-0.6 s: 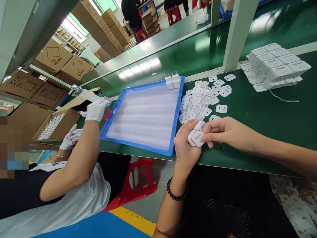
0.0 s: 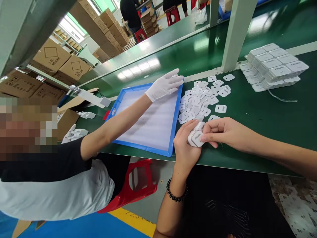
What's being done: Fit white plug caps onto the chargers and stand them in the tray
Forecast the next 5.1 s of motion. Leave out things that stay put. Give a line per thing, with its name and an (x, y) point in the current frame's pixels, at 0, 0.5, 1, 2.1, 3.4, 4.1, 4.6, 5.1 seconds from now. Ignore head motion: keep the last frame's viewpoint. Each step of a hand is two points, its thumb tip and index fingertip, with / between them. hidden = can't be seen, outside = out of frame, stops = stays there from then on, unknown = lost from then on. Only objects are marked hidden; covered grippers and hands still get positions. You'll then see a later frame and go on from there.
pair of white chargers: (196, 135) (198, 136) (202, 137) (206, 140) (164, 87) (167, 82) stops
pair of white chargers: hidden hidden hidden hidden outside outside outside (276, 92)
white plug cap: (198, 138) (200, 140) (202, 141) (201, 145) hidden hidden hidden hidden
left hand: (205, 133)/(200, 123) (206, 134)/(202, 124) (207, 135)/(206, 125) (219, 144)/(214, 129) (174, 82)/(168, 81) (295, 84)/outside outside (287, 126)/(268, 68)
right hand: (196, 141)/(211, 142) (197, 143)/(213, 144) (198, 141)/(222, 143) (194, 138)/(195, 137) (200, 126)/(199, 125) unknown

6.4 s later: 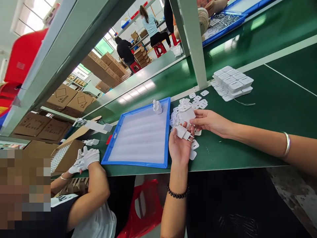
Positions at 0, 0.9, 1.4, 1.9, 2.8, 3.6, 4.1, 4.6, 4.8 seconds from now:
pair of white chargers: (185, 124) (173, 135) (178, 139) (183, 142) (187, 143) stops
white plug cap: hidden hidden (189, 125) (191, 127) (190, 138) stops
left hand: (177, 127)/(182, 124) (183, 131)/(174, 126) (188, 137)/(179, 128) (193, 140)/(183, 130) (200, 144)/(188, 133) (200, 144)/(190, 133) stops
right hand: (187, 123)/(186, 117) (193, 126)/(189, 125) (193, 127)/(191, 131) (189, 132)/(189, 122) (191, 138)/(181, 135) (191, 140)/(184, 132) (191, 140)/(188, 134) (191, 140)/(194, 134) (190, 142)/(196, 131)

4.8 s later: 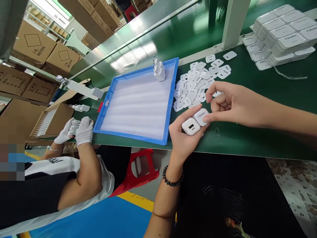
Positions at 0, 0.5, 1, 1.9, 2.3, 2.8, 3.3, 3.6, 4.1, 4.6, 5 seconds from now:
pair of white chargers: (196, 123) (196, 127) (181, 121) (190, 124) (192, 126) (194, 125) (196, 126) (198, 126) (200, 127) (198, 127) (201, 127)
white plug cap: (202, 117) (203, 121) (185, 115) (194, 119) (198, 118) (202, 116) (203, 117) (204, 119) (205, 120) (203, 119) (207, 120)
white plug cap: hidden hidden (201, 124) (201, 110) (195, 127) (195, 127) (197, 128) (198, 129) (196, 131) stops
left hand: (213, 124)/(204, 108) (212, 128)/(204, 112) (197, 120)/(183, 107) (206, 124)/(194, 109) (205, 122)/(198, 110) (204, 124)/(202, 113) (206, 124)/(204, 114) (207, 124)/(207, 114) (209, 125)/(207, 110) (207, 126)/(196, 102) (209, 127)/(202, 105)
right hand: (199, 119)/(210, 106) (199, 118)/(197, 114) (200, 129)/(200, 123) (201, 115)/(198, 106) (196, 131)/(193, 124) (195, 132)/(194, 122) (197, 132)/(200, 118) (196, 133)/(203, 118) (195, 120)/(194, 104) (191, 123)/(185, 112) (188, 128)/(190, 116)

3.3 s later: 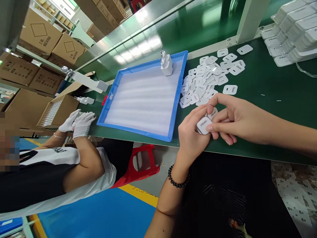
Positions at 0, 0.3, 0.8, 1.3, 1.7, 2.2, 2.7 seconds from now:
left hand: (215, 121)/(214, 111) (216, 122)/(217, 111) (219, 123)/(219, 106) (217, 124)/(207, 97) (219, 125)/(215, 100) (215, 126)/(211, 105) (213, 124)/(211, 102)
right hand: (206, 130)/(210, 115) (204, 130)/(213, 115) (204, 116)/(203, 100) (201, 119)/(194, 108) (197, 124)/(198, 112) (200, 135)/(196, 115) (199, 134)/(196, 109)

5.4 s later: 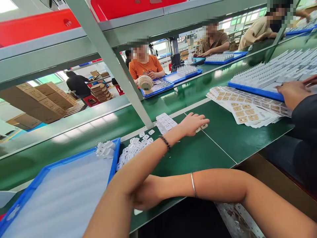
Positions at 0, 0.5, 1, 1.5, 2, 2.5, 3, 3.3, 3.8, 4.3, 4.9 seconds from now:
pair of white chargers: (202, 127) (138, 158) (142, 174) (134, 186) (120, 203) (122, 203) (123, 203) (127, 205) (130, 201) stops
white plug cap: hidden hidden hidden hidden hidden hidden (130, 168) (124, 185) (129, 177) (121, 199) (128, 195)
left hand: (193, 129)/(206, 124) (132, 165)/(144, 150) (133, 188)/(139, 167) (142, 189)/(133, 174) (130, 198)/(122, 187) (131, 200)/(124, 188) (133, 202)/(124, 189) (136, 207)/(130, 191) (139, 201)/(132, 189) (137, 197)/(129, 186) (136, 196)/(130, 186)
right hand: (132, 204)/(135, 208) (141, 148)/(131, 161) (140, 160)/(133, 168) (136, 171)/(126, 185) (145, 154)/(147, 150) (131, 153)/(139, 151) (123, 173)/(133, 165) (119, 193)/(135, 186) (128, 178)/(135, 178) (116, 208)/(131, 195) (126, 202)/(134, 182)

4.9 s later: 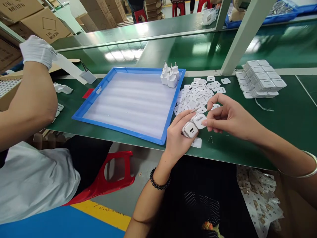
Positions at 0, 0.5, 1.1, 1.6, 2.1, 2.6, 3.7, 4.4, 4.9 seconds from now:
white plug cap: hidden hidden hidden hidden hidden (201, 115) (192, 129) stops
left hand: (201, 127)/(199, 115) (201, 128)/(202, 117) (203, 132)/(199, 118) (206, 134)/(203, 120) (207, 136)/(200, 120) (201, 127)/(196, 115) (196, 125)/(196, 114) stops
right hand: (199, 125)/(210, 113) (198, 126)/(211, 114) (200, 122)/(196, 118) (193, 128)/(201, 124) (197, 115)/(202, 114) (201, 115)/(208, 118) (192, 128)/(202, 135) stops

